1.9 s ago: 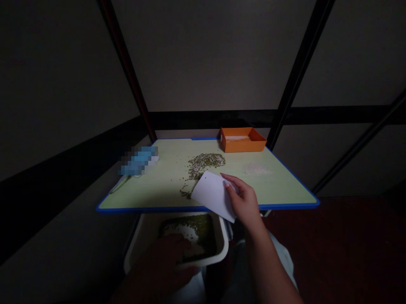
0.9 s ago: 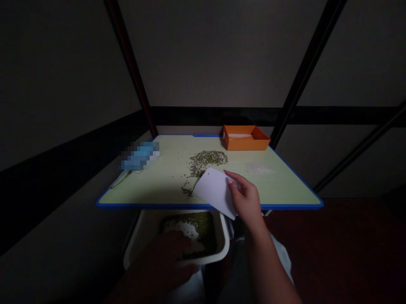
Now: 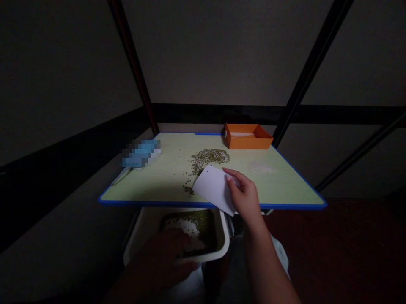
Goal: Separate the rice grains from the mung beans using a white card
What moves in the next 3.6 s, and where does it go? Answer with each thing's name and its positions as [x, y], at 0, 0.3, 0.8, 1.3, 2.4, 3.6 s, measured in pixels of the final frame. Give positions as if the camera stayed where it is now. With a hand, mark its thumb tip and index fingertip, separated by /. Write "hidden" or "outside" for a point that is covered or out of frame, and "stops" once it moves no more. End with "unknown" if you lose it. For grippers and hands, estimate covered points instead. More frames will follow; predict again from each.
white card: [214, 188] [215, 189] [214, 188] [213, 189] [219, 188] [224, 186]
right hand: [227, 176]/[221, 170] [227, 177]/[221, 172] [226, 176]/[220, 171] [225, 177]/[218, 172] [229, 176]/[223, 171] [236, 174]/[230, 169]

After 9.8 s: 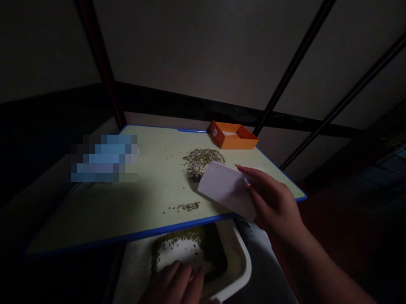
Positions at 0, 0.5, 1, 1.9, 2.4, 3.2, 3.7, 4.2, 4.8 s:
white card: [227, 189] [190, 197] [203, 220] [207, 225] [202, 215] [186, 217] [178, 216] [121, 209] [36, 273]
white tray with mung beans: hidden hidden [180, 274] [142, 295] [142, 293] [146, 291] [146, 292] [156, 290] [147, 296]
right hand: [245, 185]/[234, 171] [213, 206]/[194, 181] [232, 229]/[212, 200] [230, 231]/[221, 206] [224, 218]/[216, 198] [204, 204]/[195, 193] [197, 203]/[187, 194] [146, 201]/[133, 199] [53, 289]/outside

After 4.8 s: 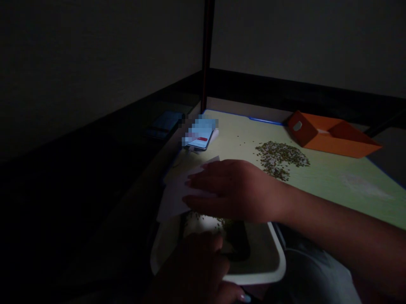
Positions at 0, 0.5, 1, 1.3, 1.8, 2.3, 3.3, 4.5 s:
white card: [187, 189] [218, 190] [244, 170] [236, 166] [245, 176] [357, 203] [329, 203] [327, 207]
white tray with mung beans: [217, 241] [217, 239] [215, 238] [214, 238] [214, 238] [226, 233] [242, 235] [243, 236]
left hand: [233, 297]/[222, 276] [236, 301]/[220, 281] [237, 301]/[224, 274] [234, 301]/[222, 276] [232, 303]/[224, 279] [241, 281]/[239, 274] [255, 284]/[252, 273] [258, 283]/[254, 273]
right hand: [197, 203]/[191, 210] [233, 215]/[220, 216] [275, 179]/[255, 172] [250, 158]/[243, 154] [262, 164]/[257, 162] [404, 203]/[398, 185] [361, 195]/[343, 182] [356, 198]/[338, 186]

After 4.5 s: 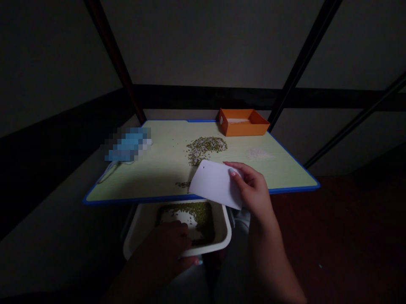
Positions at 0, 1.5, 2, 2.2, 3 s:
white card: [216, 182] [234, 176] [233, 179] [221, 182] [243, 178]
right hand: [229, 171]/[222, 165] [252, 167]/[247, 161] [250, 168]/[244, 163] [238, 174]/[231, 165] [263, 172]/[257, 163]

